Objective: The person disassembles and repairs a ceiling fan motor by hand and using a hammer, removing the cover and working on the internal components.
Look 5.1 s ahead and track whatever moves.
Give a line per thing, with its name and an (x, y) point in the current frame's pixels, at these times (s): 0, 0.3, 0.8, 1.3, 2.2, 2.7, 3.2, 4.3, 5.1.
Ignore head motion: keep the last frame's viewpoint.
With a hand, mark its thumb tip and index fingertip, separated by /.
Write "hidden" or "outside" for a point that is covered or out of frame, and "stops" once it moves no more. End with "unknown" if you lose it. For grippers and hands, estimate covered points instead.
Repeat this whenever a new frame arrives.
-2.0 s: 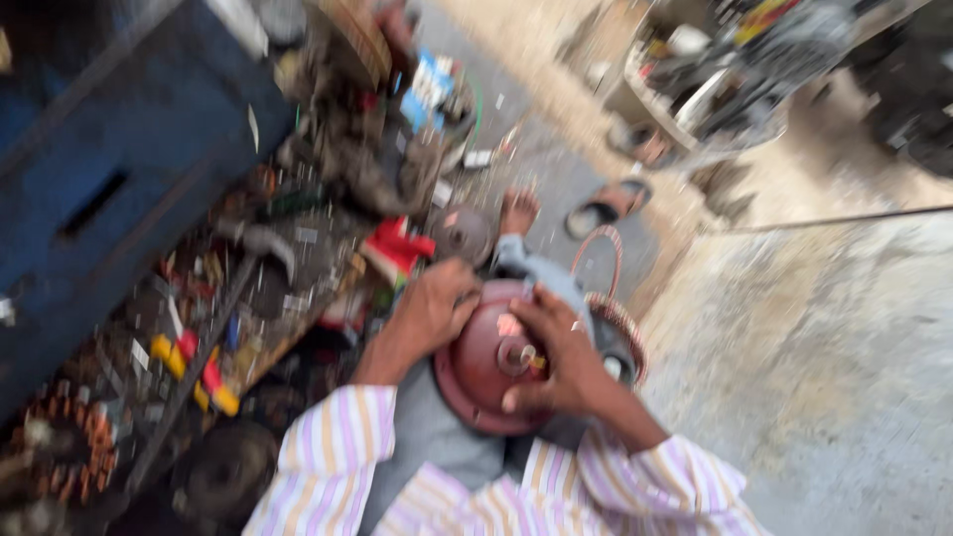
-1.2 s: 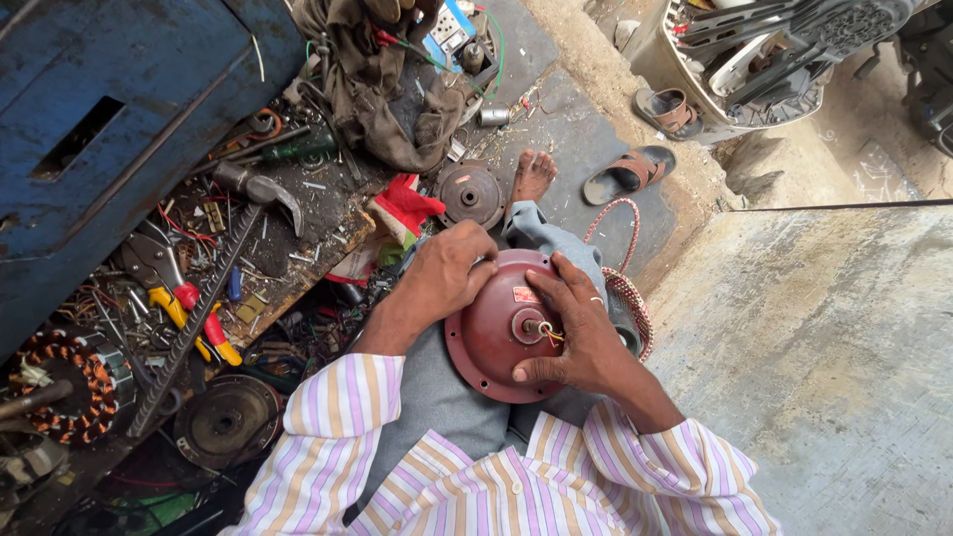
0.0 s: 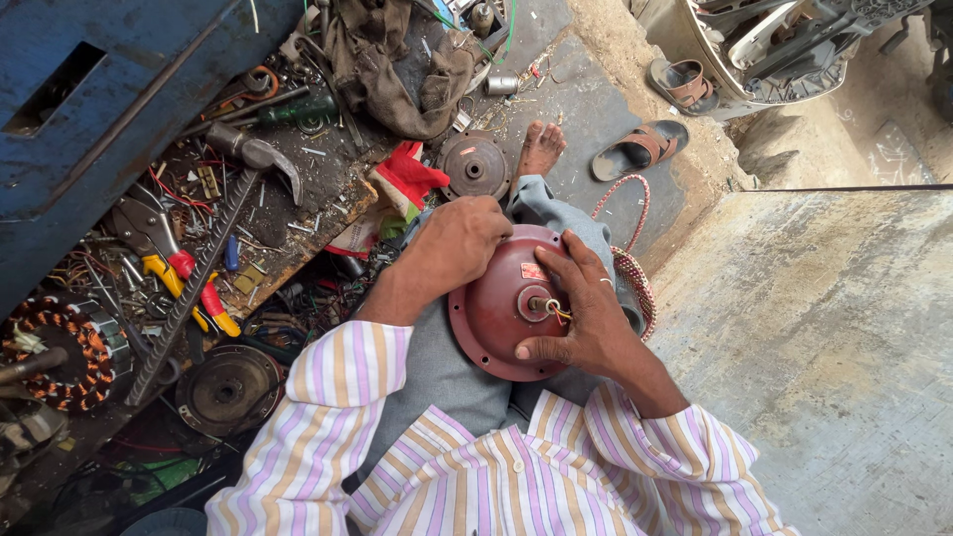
maroon ceiling fan motor: (520, 302) (519, 303) (520, 302) (521, 300) (536, 303) (552, 312) (534, 334) (560, 284) (484, 297)
left hand: (500, 232)/(505, 235) (503, 236)/(504, 235) (502, 237)/(501, 236) (503, 239)/(500, 232) (500, 240)/(509, 227) (361, 460)/(351, 433) (352, 443)/(356, 424) (458, 211)/(451, 214) (396, 292)/(397, 285)
right hand: (519, 359)/(542, 252) (518, 360)/(540, 254) (519, 360)/(540, 251) (521, 358)/(541, 250) (546, 356)/(565, 246) (552, 319)/(582, 229) (532, 327)/(570, 262) (545, 291)/(602, 266) (473, 309)/(520, 230)

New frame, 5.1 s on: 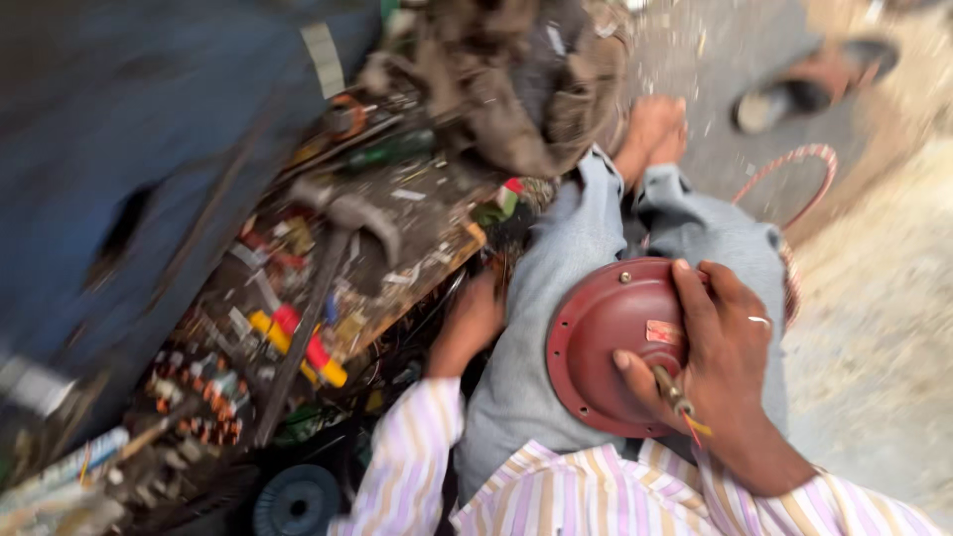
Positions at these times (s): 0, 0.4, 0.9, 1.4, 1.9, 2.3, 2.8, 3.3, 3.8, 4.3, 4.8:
maroon ceiling fan motor: (633, 347) (626, 356) (625, 347) (622, 344) (626, 341) (619, 332) (615, 328) (615, 328) (621, 327) (619, 325) (625, 330)
small metal screw: hidden hidden hidden hidden (445, 360) (602, 523) hidden hidden hidden hidden hidden
left hand: (504, 286)/(502, 276) (262, 263)/(240, 257) (362, 139)/(367, 126) (368, 101)/(367, 118) (419, 268)/(436, 253) (570, 423)/(567, 415) (586, 416)/(578, 409) (581, 415)/(573, 406) (577, 415)/(576, 404) (572, 409)/(572, 397) (569, 413)/(564, 398)
right hand: (617, 357)/(684, 266) (608, 364)/(666, 288) (603, 353)/(664, 278) (604, 354)/(665, 272) (602, 352)/(666, 272) (598, 353)/(666, 276) (596, 349)/(665, 271) stops

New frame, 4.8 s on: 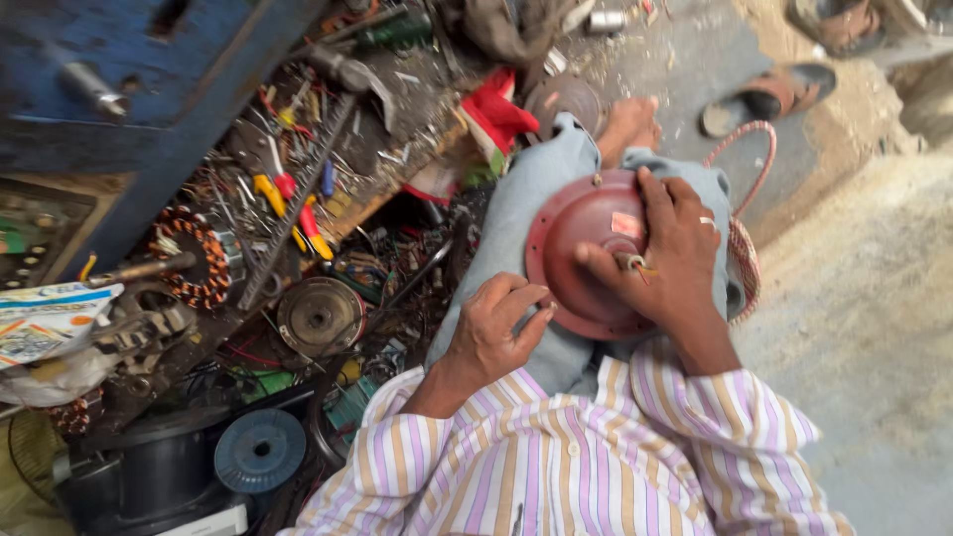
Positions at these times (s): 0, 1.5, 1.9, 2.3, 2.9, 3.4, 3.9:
left hand: (547, 311)/(544, 292) (381, 69)/(364, 70) outside outside/(378, 2) (370, 16)/(364, 4) (464, 144)/(463, 121) (491, 222)/(491, 192)
right hand: (582, 252)/(650, 174) (706, 233)/(726, 191) (703, 237)/(723, 198) (703, 236)/(722, 199) (699, 238)/(719, 204) (591, 177)/(592, 119) (533, 234)/(522, 199)

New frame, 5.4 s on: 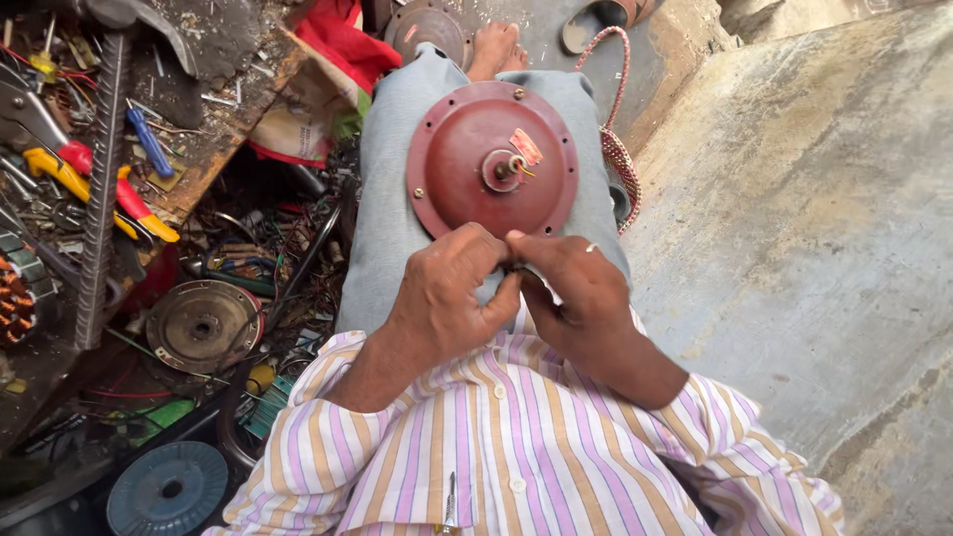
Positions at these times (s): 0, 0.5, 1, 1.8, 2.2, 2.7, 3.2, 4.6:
small metal screw: (509, 265) (548, 218) hidden hidden (536, 228) (535, 224) (534, 230) (567, 169)
left hand: (515, 277)/(509, 261) (484, 265)/(485, 204) (482, 262)/(484, 205) (483, 263)/(482, 207) (483, 263)/(481, 206) (483, 262)/(483, 206) (422, 213)/(407, 190) (409, 164)/(396, 107)
right hand: (528, 277)/(516, 238) (558, 216)/(560, 199) (543, 241)/(531, 223) (545, 235)/(534, 223) (539, 230)/(538, 217) (540, 234)/(539, 222) (538, 239)/(538, 229) (516, 246)/(561, 179)

